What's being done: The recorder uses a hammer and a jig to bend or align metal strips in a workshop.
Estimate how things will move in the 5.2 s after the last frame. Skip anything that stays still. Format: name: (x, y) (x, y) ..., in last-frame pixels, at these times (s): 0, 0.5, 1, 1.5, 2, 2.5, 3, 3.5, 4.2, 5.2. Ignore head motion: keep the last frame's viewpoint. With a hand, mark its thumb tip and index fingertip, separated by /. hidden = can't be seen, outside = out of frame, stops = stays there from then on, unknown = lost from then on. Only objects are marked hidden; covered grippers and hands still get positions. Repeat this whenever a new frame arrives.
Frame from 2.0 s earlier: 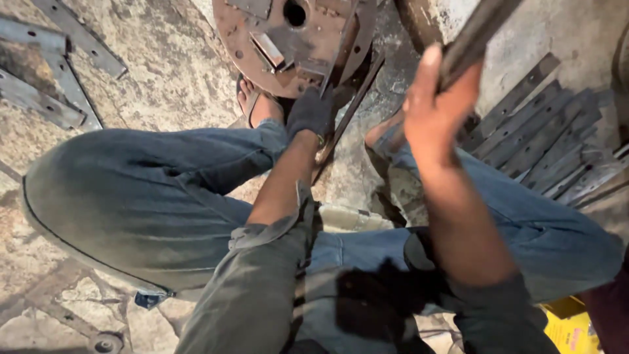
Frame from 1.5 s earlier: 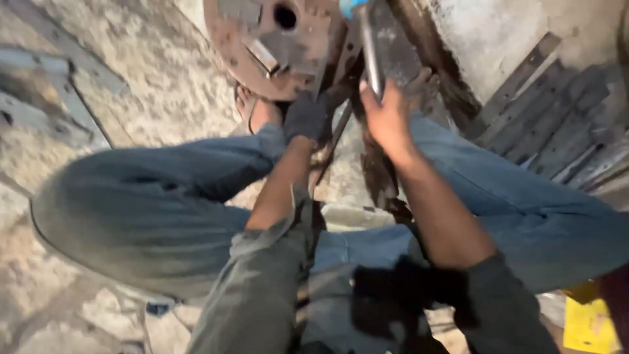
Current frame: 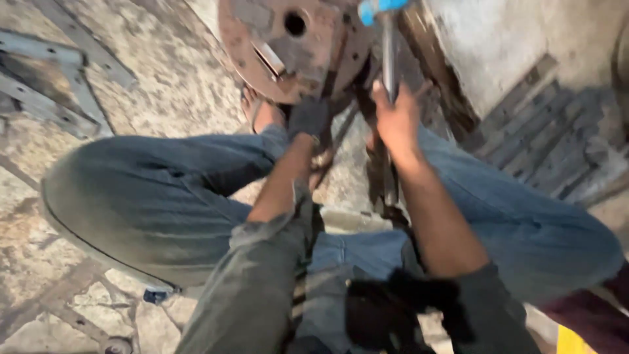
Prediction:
blue-headed hammer: (389, 71) (484, 64) (500, 64) (496, 89) stops
flat gray metal strip with holes: (336, 54) (333, 72) (344, 66) (451, 81) (545, 110) (524, 106) (477, 107) (514, 98) (509, 120) (510, 132)
long rusty metal bar: (340, 133) (340, 133) (340, 133) (340, 133) (368, 122) (379, 125) (439, 86) (497, 128) (515, 124) (526, 135)
left hand: (325, 108)/(317, 112) (329, 114)/(315, 119) (346, 123)/(335, 108) (432, 128)/(416, 104) (366, 136)/(356, 129) (378, 134)/(366, 123) (447, 79)/(444, 56) (489, 102)/(489, 72) (505, 99)/(510, 84) (513, 103)/(517, 85)
right hand: (377, 87)/(387, 90) (477, 81)/(494, 75) (482, 78)/(498, 67) (449, 90)/(446, 82) (541, 121)/(531, 116) (514, 119)/(505, 122) (474, 121)/(469, 112) (488, 128)/(489, 119) (507, 130)/(505, 113) (514, 129)/(503, 117)

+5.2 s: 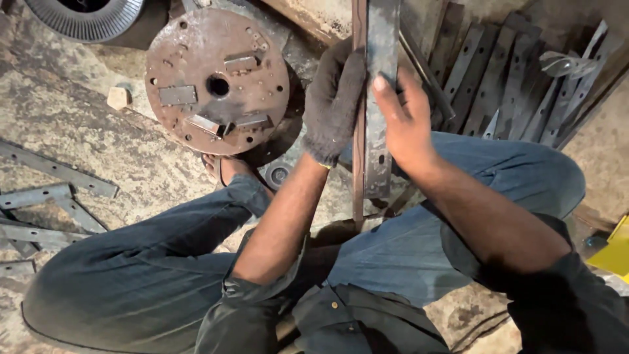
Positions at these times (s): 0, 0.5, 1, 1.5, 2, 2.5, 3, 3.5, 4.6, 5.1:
flat gray metal strip with holes: (381, 84) (383, 83) (403, 54) (377, 79) (380, 84) (381, 70) (382, 73) (388, 58) (380, 82) (381, 71)
long rusty metal bar: (360, 84) (361, 82) (338, 62) (348, 47) (358, 69) (358, 59) (360, 66) (369, 51) (367, 79) (367, 62)
left hand: (356, 59)/(359, 41) (359, 60)/(361, 43) (336, 56)/(343, 36) (347, 55)/(353, 43) (356, 59)/(360, 47) (354, 53)/(360, 40) (357, 50)/(363, 39) (370, 54)/(360, 32) (375, 77)/(375, 48) (367, 60)/(355, 33)
right hand: (379, 80)/(372, 73) (380, 80)/(374, 82) (419, 63)/(386, 52) (375, 82)/(378, 76) (380, 80)/(380, 80) (381, 73)/(383, 71) (384, 70)/(388, 69) (385, 69)/(390, 56) (387, 72)/(382, 55) (373, 80)/(376, 51)

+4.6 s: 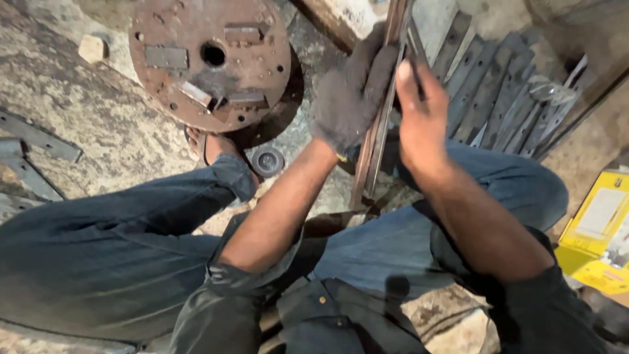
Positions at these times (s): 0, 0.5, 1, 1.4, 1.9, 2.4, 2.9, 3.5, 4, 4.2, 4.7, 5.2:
flat gray metal strip with holes: (393, 79) (397, 68) (409, 61) (408, 64) (414, 61) (410, 84) (410, 90) (411, 84) (412, 87) (410, 90) (409, 91) (395, 90)
long rusty metal bar: (384, 74) (384, 57) (371, 54) (389, 57) (397, 54) (399, 81) (399, 89) (402, 82) (401, 85) (400, 88) (398, 89) (385, 88)
left hand: (388, 73)/(394, 42) (387, 54)/(376, 24) (375, 44)/(369, 21) (392, 56)/(385, 22) (400, 67)/(393, 27) (400, 77)/(397, 44) (404, 78)/(403, 55) (400, 85)/(408, 69) (401, 84)/(404, 58) (402, 79)/(407, 60) (400, 80)/(402, 57) (391, 81)/(384, 55)
right hand: (403, 69)/(397, 52) (389, 76)/(394, 46) (407, 62)/(402, 43) (411, 64)/(401, 48) (419, 61)/(399, 64) (426, 67)/(415, 90) (431, 65)/(415, 88) (432, 66)/(421, 93) (433, 66)/(416, 86) (429, 64)/(419, 92) (427, 66)/(412, 88) (402, 74)/(399, 92)

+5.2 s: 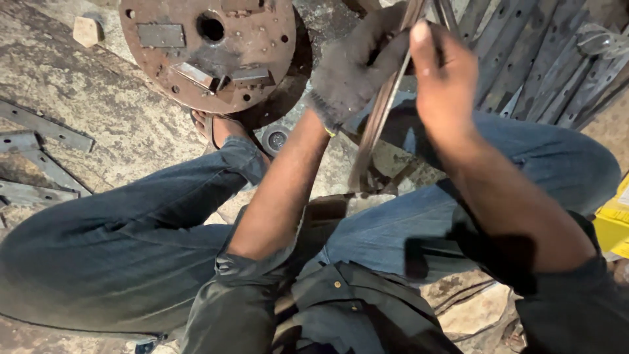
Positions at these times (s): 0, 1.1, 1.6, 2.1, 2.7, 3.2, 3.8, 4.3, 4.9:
blue-headed hammer: (443, 14) outside outside outside (388, 0) outside outside outside outside
flat gray metal strip with holes: (409, 51) (327, 11) outside outside outside outside outside outside (346, 12)
long rusty metal bar: (398, 49) (313, 76) stops
left hand: (404, 40)/(396, 9) (317, 40)/(308, 50) outside/(343, 4) outside/(340, 1) outside/(340, 0) outside/(333, 1) (341, 10)/(333, 20) (341, 37)/(333, 41) (345, 72)/(339, 89)
right hand: (418, 31)/(414, 53) (420, 20)/outside outside/(438, 1) outside (388, 4)/(398, 28) outside/(385, 31) outside outside outside

